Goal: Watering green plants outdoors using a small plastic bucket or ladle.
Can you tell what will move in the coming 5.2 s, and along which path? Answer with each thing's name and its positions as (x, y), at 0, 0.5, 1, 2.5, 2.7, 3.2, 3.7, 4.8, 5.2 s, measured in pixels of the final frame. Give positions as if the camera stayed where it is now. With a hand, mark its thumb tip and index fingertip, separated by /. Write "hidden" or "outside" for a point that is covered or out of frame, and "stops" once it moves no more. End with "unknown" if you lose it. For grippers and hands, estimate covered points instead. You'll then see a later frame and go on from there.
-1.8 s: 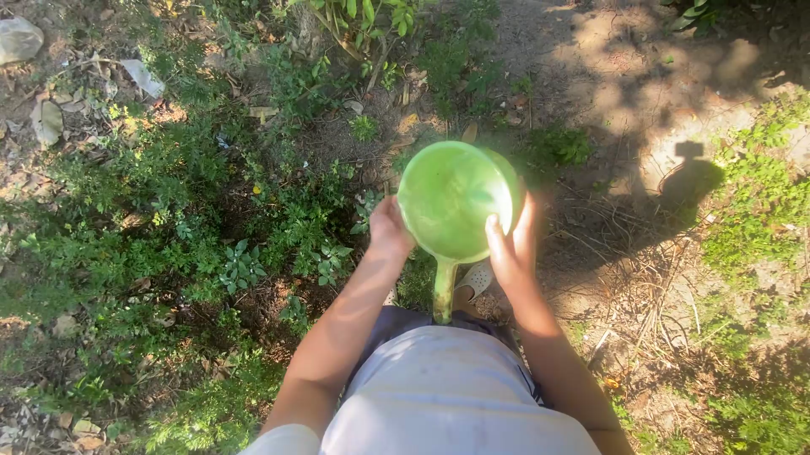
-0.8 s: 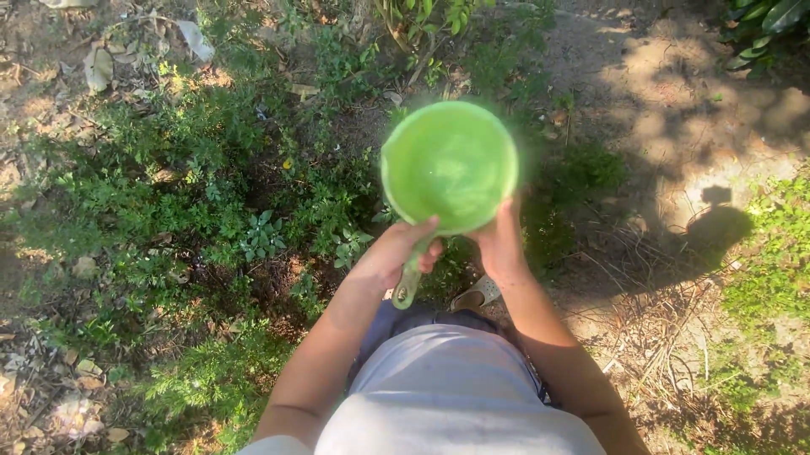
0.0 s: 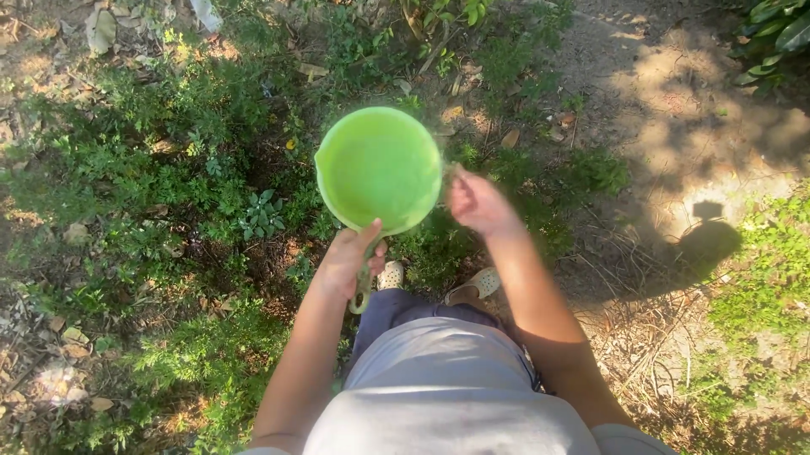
green plastic ladle: (378, 173) (347, 176) (438, 194) (386, 261) (388, 229) (209, 256) (76, 381) outside outside
left hand: (378, 221)/(380, 237) (356, 223)/(359, 234) (429, 241)/(422, 242) (418, 297)/(425, 302) (416, 271)/(413, 274) (246, 298)/(258, 312) (133, 391)/(149, 394) outside outside
right hand: (466, 173)/(454, 176) (532, 201)/(552, 168) (484, 224)/(467, 203) (466, 203)/(450, 201) (436, 192)/(427, 204) (299, 149)/(314, 172) (234, 142)/(247, 153) outside outside

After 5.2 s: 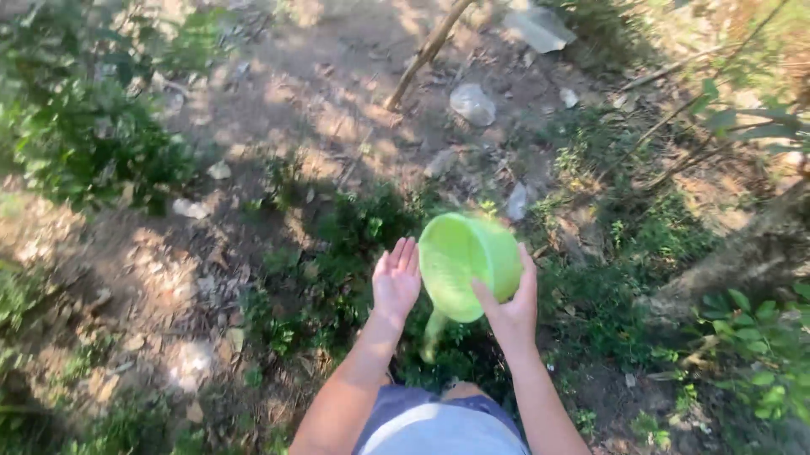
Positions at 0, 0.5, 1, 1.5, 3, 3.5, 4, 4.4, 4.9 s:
green plastic ladle: (467, 265) (600, 307) (653, 362) (632, 342) (570, 297) (624, 323) (664, 365) (693, 388) (744, 397)
left hand: (385, 251)/(403, 240) (515, 257)/(536, 273) (529, 322)/(511, 306) (597, 366)/(582, 378) (552, 338)/(537, 349) (594, 360)/(585, 376) (581, 327)/(583, 346) (591, 326)/(614, 325) (636, 314)/(630, 333)
right hand: (477, 276)/(519, 240) (650, 333)/(632, 315) (700, 387)/(712, 381) (677, 379)/(685, 358) (788, 409)/(742, 369) (670, 398)/(661, 356) (683, 412)/(718, 375) (680, 423)/(779, 406) (782, 454)/(767, 420)

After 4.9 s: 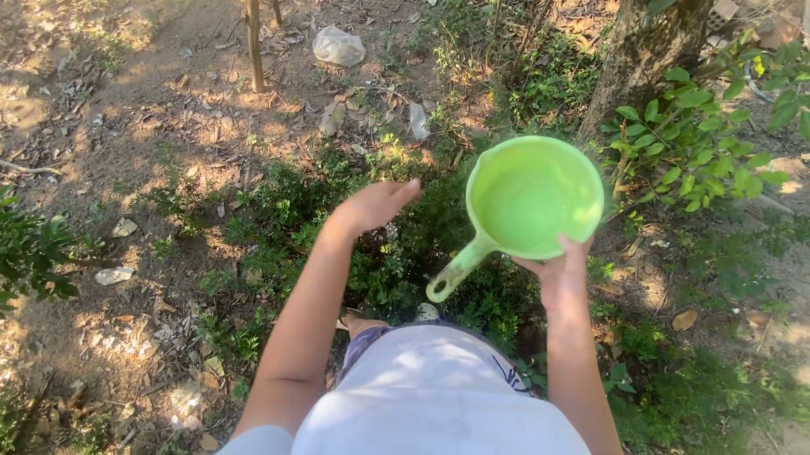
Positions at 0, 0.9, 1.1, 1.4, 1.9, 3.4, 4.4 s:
green plastic ladle: (533, 200) (429, 209) (428, 203) (409, 206) (371, 204) (500, 221) (452, 197)
left hand: (406, 171)/(425, 192) (417, 261)/(395, 229) (409, 259)/(370, 213) (404, 256)/(381, 229) (373, 254)/(364, 241) (427, 216)/(445, 216) (432, 242)/(434, 252)
right hand: (561, 233)/(567, 210) (482, 216)/(450, 224) (457, 228)/(437, 236) (455, 218)/(444, 217) (595, 191)/(565, 189) (521, 262)/(579, 227) (506, 219)/(495, 209)

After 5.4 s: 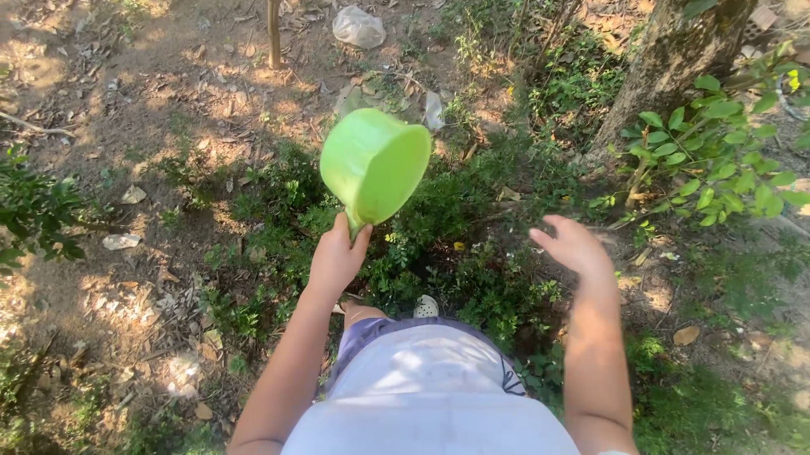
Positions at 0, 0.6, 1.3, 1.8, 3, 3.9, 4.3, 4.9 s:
green plastic ladle: (375, 168) (410, 192) (433, 334) outside outside outside outside outside
left hand: (369, 228)/(354, 223) (390, 237)/(383, 243) (374, 308)/(369, 316) outside outside outside outside outside
right hand: (526, 230)/(530, 210) (503, 241)/(522, 224) (406, 394)/(466, 393) outside outside outside outside outside

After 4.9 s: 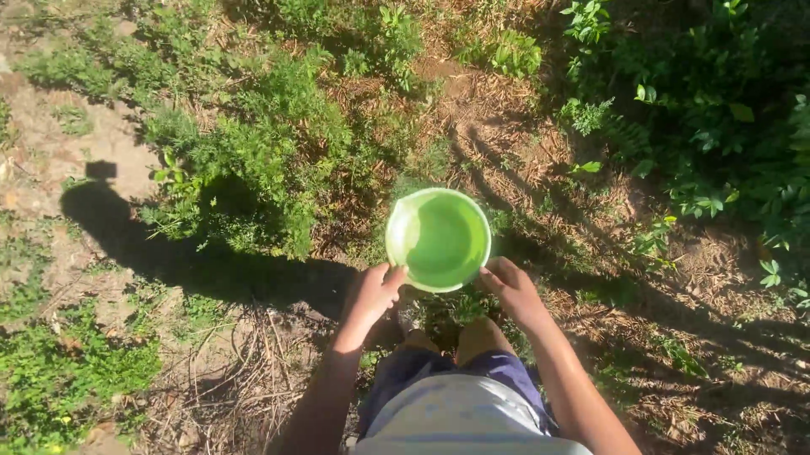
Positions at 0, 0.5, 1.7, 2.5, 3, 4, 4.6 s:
green plastic ladle: (438, 240) (491, 86) outside outside outside outside outside
left hand: (405, 273)/(403, 279) (463, 108)/(460, 119) outside outside outside outside outside
right hand: (484, 274)/(477, 273) (519, 110)/(514, 109) outside outside outside outside outside

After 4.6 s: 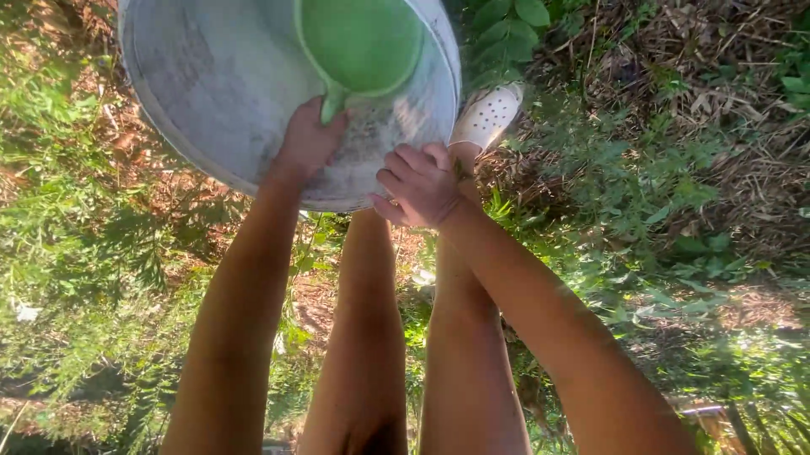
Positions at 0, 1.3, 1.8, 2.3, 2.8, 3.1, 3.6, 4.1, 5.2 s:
green plastic ladle: (358, 40) (473, 295) (564, 301) outside outside outside outside outside outside
large white bucket: (289, 82) (380, 269) (380, 269) (380, 269) (380, 269) hidden hidden hidden hidden
left hand: (347, 113)/(338, 112) (439, 391)/(437, 342) (526, 345)/(527, 351) (776, 329)/(745, 359) outside outside/(795, 86) outside outside outside
right hand: (371, 195)/(389, 183) (541, 260)/(494, 251) (652, 326)/(628, 255) outside/(772, 268) (772, 252)/(751, 235) outside outside outside outside

